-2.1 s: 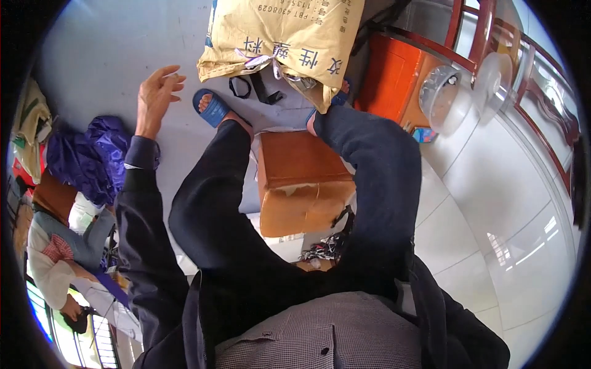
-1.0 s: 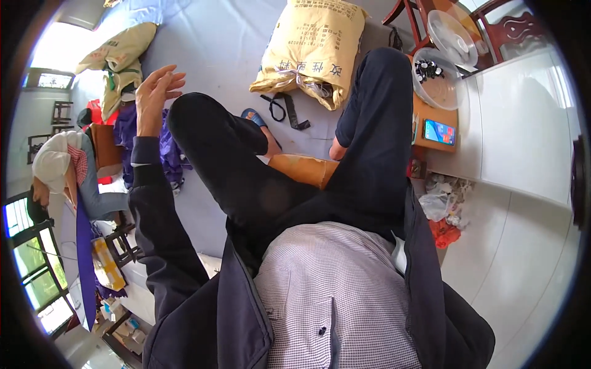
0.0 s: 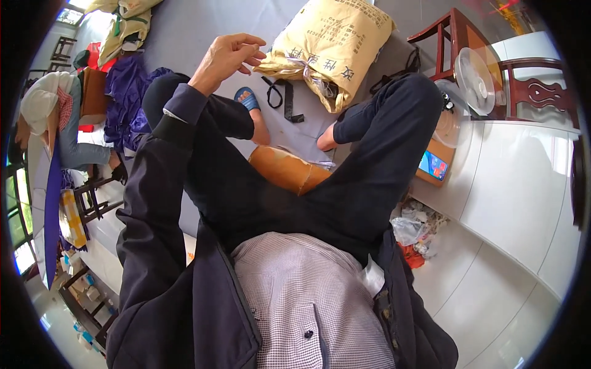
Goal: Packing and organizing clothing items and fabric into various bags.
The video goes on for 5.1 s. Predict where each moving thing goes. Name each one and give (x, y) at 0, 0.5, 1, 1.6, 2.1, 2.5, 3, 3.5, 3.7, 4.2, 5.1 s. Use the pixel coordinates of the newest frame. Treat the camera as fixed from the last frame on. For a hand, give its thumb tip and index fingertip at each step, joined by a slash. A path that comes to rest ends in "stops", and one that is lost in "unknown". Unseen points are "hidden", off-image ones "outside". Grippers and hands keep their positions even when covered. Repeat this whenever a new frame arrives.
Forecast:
yellow woven sack with printed text: (331, 48) (331, 48) (331, 48) (331, 48) (331, 48) (331, 48) (330, 40) (283, 16) (283, 16) (277, 16) (294, 12)
pale lilac tie string: (304, 68) (304, 68) (292, 71) (300, 72) (278, 38) (268, 36) (268, 36) (271, 45) (277, 48) (266, 94) (266, 94)
left hand: (255, 43)/(264, 42) (250, 22)/(255, 18) (246, 20)/(253, 17) (256, 20)/(263, 18) (255, 21)/(262, 20) (250, 29)/(257, 26) (261, 26)/(269, 22) (255, 28)/(261, 26) (261, 25)/(268, 23) (253, 28)/(261, 25) (254, 28)/(261, 25)
right hand: (387, 201)/(391, 193) (323, 54)/(320, 52) (294, 65)/(296, 67) (312, 63)/(308, 68) (313, 33)/(309, 41) (311, 74)/(307, 74) (300, 108)/(301, 107) (282, 82)/(280, 80) (277, 98)/(277, 99) (292, 88)/(292, 84) (329, 74)/(328, 68)

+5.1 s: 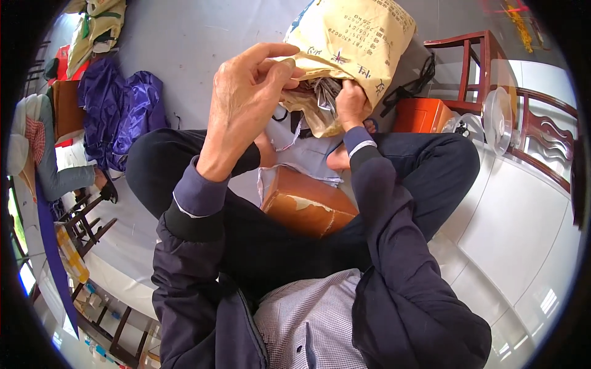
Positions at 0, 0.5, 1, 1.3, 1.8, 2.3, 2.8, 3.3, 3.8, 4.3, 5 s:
yellow woven sack with printed text: (353, 46) (349, 45) (334, 50) (360, 54) (360, 54) (369, 45) (367, 25) (370, 12) (377, 43) stops
bundle of maroon and silver fabric: (321, 95) (321, 95) (304, 117) (314, 120) (284, 129) (299, 132) (299, 132) (299, 132) (339, 90) (391, 125) (391, 125)
left hand: (288, 60)/(294, 51) (289, 68)/(296, 55) (259, 76)/(266, 66) (292, 77)/(298, 69) (277, 83)/(281, 75) (269, 69)/(246, 59) (291, 53)/(287, 47) (324, 38)/(308, 28) (276, 92)/(269, 93) (346, 124)/(345, 120) (353, 145)/(340, 123)
right hand: (348, 88)/(346, 80) (331, 55)/(330, 52) (310, 104)/(312, 98) (325, 99)/(327, 93) (314, 135)/(307, 125) (363, 101)/(370, 101) (357, 61)/(361, 66) (390, 52)/(393, 53) (378, 105)/(381, 103) (337, 116)/(338, 122) (428, 62)/(422, 70)

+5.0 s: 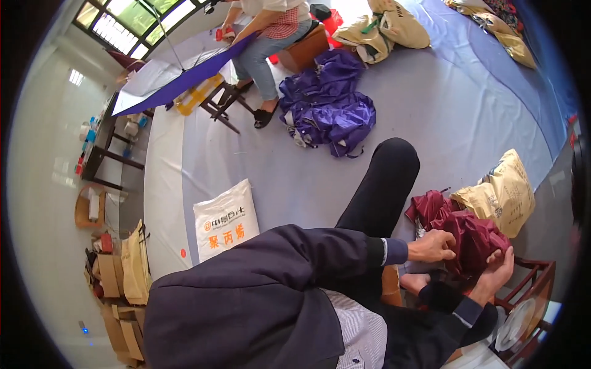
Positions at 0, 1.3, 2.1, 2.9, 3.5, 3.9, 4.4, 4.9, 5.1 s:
maroon fabric piece with silver lining: (473, 242) (448, 228) (450, 263) (446, 266) (447, 254) (437, 252) (435, 256) (434, 266) (437, 268)
left hand: (451, 257)/(453, 243) (438, 210)/(442, 210) (438, 275)/(449, 270) (442, 254)/(437, 295) (441, 237)/(446, 239) (421, 247)/(430, 245) (428, 242)/(440, 229) (420, 241)/(422, 251) (421, 256)/(418, 264)
right hand: (511, 247)/(505, 249) (445, 268)/(445, 263) (432, 267)/(424, 255) (412, 272)/(421, 261) (416, 272)/(419, 265) (457, 290)/(467, 278) (438, 286)/(444, 284) (458, 279)/(457, 277) (456, 279)/(454, 275)

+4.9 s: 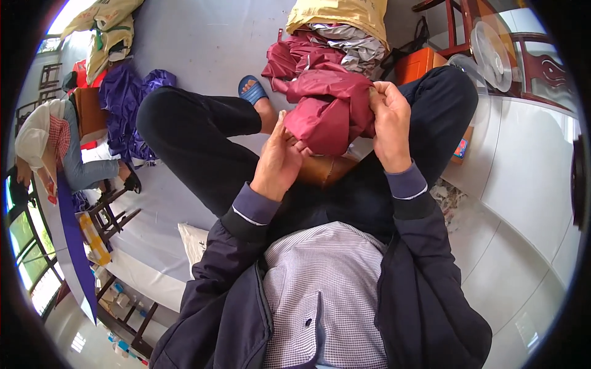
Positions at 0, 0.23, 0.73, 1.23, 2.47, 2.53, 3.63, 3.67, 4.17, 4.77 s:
maroon fabric piece with silver lining: (329, 109) (332, 107) (325, 104) (328, 125) (359, 124) (361, 123) (319, 111) (316, 109) (293, 96) (305, 100)
left hand: (283, 112)/(301, 112) (298, 124)/(311, 128) (274, 105)/(288, 94) (323, 152)/(327, 131) (374, 194)/(375, 180) (377, 193)/(377, 179) (311, 142)/(311, 123) (299, 136)/(300, 118) (239, 105)/(249, 93) (301, 152)/(296, 131)
right hand: (371, 88)/(367, 88) (370, 89)/(363, 88) (386, 77)/(381, 76) (363, 81)/(361, 79) (413, 90)/(405, 92) (416, 90)/(405, 92) (361, 62)/(354, 58) (359, 61)/(352, 56) (340, 78)/(345, 76) (340, 62)/(337, 67)

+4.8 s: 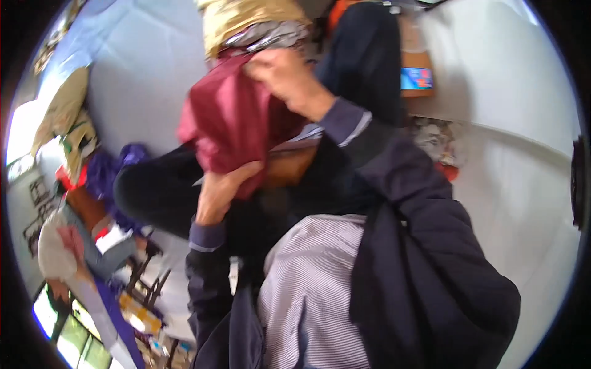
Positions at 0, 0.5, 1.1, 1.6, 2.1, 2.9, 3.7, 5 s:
maroon fabric piece with silver lining: (235, 118) (235, 112) (238, 109) (244, 116) (246, 111) (243, 116) (244, 115) (237, 113)
left hand: (256, 165)/(246, 148) (206, 127)/(212, 115) (257, 131)/(241, 112) (242, 131)/(242, 117) (242, 133)/(245, 125) (237, 134)/(242, 126) (237, 137)/(242, 129) (251, 133)/(249, 124)
right hand: (247, 67)/(250, 72) (244, 101)/(264, 85) (266, 76)/(264, 82) (276, 72)/(286, 78) (421, 77)/(419, 61) (406, 100)/(412, 79) (415, 102)/(414, 91) (433, 70)/(432, 55)

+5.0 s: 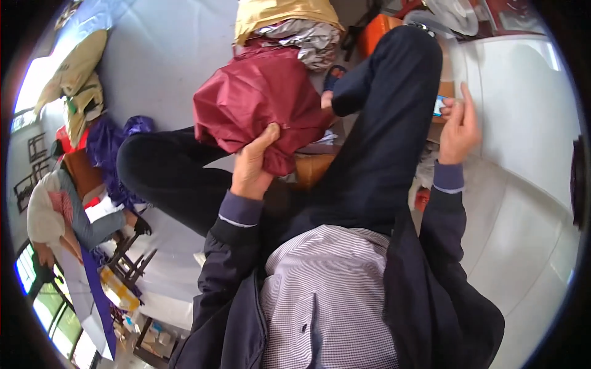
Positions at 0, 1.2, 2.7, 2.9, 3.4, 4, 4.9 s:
maroon fabric piece with silver lining: (260, 106) (257, 119) (270, 116) (270, 115) (269, 120) (271, 118) (258, 119)
small black plastic cap: hidden hidden hidden hidden (424, 40) (443, 51) (297, 117)
left hand: (272, 129)/(270, 119) (275, 129)/(283, 119) (265, 135)/(268, 129) (268, 131)/(271, 126) (260, 132)/(267, 124) (264, 128)/(270, 122) (285, 127)/(286, 119)
right hand: (457, 100)/(459, 85) (281, 93)/(292, 105) (423, 43)/(424, 38) (424, 44)/(424, 43) (420, 48)/(422, 48) (445, 51)/(440, 52) (309, 116)/(307, 113)

